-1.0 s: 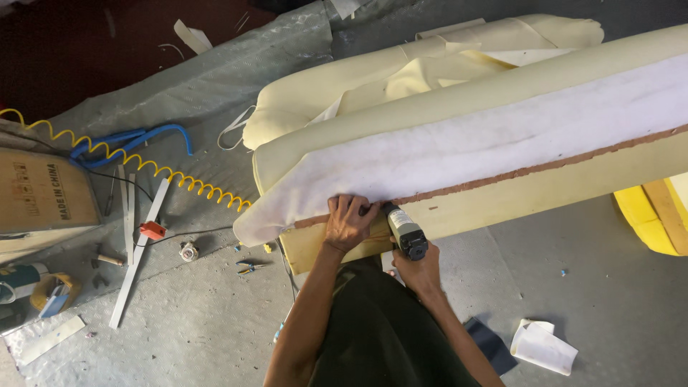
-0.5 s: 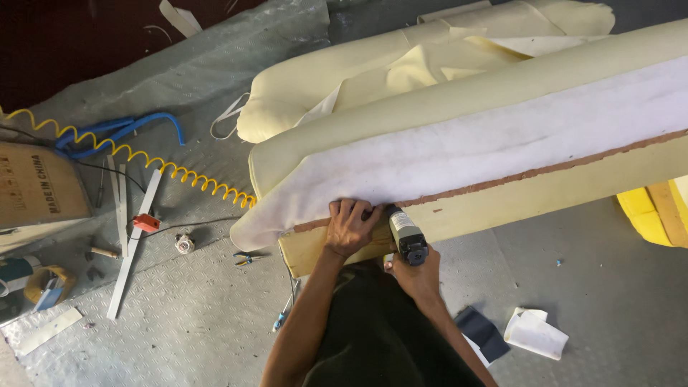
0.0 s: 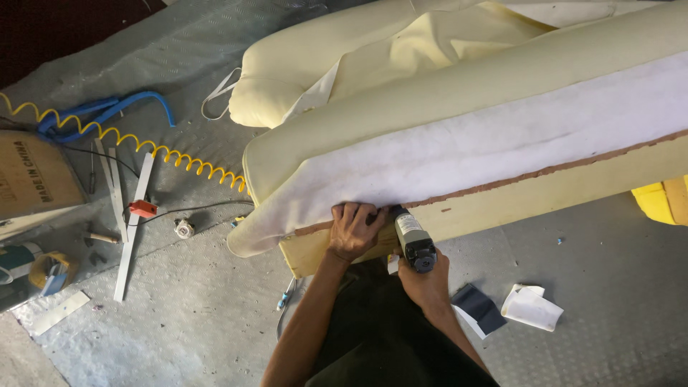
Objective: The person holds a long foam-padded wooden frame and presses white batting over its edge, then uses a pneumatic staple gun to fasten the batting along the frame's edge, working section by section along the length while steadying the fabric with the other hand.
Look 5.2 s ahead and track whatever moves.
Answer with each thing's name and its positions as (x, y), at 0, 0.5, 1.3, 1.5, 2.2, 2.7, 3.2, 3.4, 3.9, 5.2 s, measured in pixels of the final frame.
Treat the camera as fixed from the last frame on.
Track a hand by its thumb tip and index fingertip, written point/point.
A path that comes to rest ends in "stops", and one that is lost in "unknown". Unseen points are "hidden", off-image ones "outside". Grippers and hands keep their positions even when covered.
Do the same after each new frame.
pneumatic staple gun: (414, 241) (421, 241) (452, 274) (469, 284) (514, 328) (517, 326) (494, 305) (498, 291) (522, 251) (680, 160)
white batting fabric flap: (462, 154) (462, 154) (480, 144) (498, 136) (486, 168) (486, 138) (483, 93) (470, 102) (467, 129) (467, 129)
left hand: (376, 221)/(387, 206) (376, 219)/(387, 209) (379, 176)/(359, 133) (387, 206)/(381, 180) (369, 233)/(373, 223) (369, 192)/(372, 173) (339, 156)/(335, 139) (341, 205)/(342, 195) (343, 239)/(344, 217) (371, 206)/(373, 194)
right hand: (404, 258)/(402, 248) (408, 260)/(405, 247) (436, 287)/(436, 266) (452, 299)/(460, 270) (492, 335)/(506, 306) (494, 329)/(506, 302) (475, 315)/(486, 286) (478, 300)/(490, 271) (498, 260)/(509, 227) (670, 167)/(678, 136)

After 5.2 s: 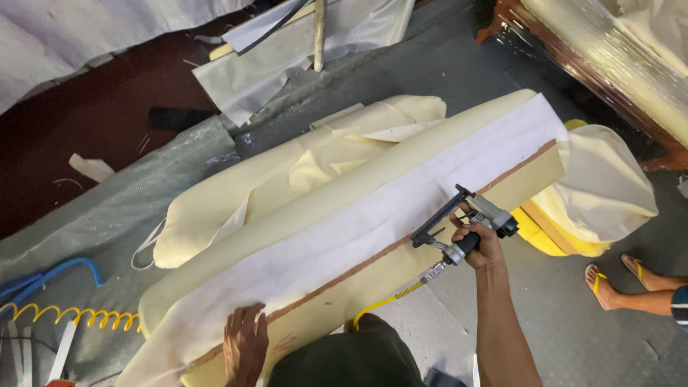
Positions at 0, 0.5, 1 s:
pneumatic staple gun: (471, 220) (455, 180) (452, 177)
left hand: (261, 316)/(261, 305) (289, 331)/(287, 323) (286, 314)/(280, 308)
right hand: (467, 226)/(463, 205) (454, 180)/(443, 165) (449, 172)/(442, 163)

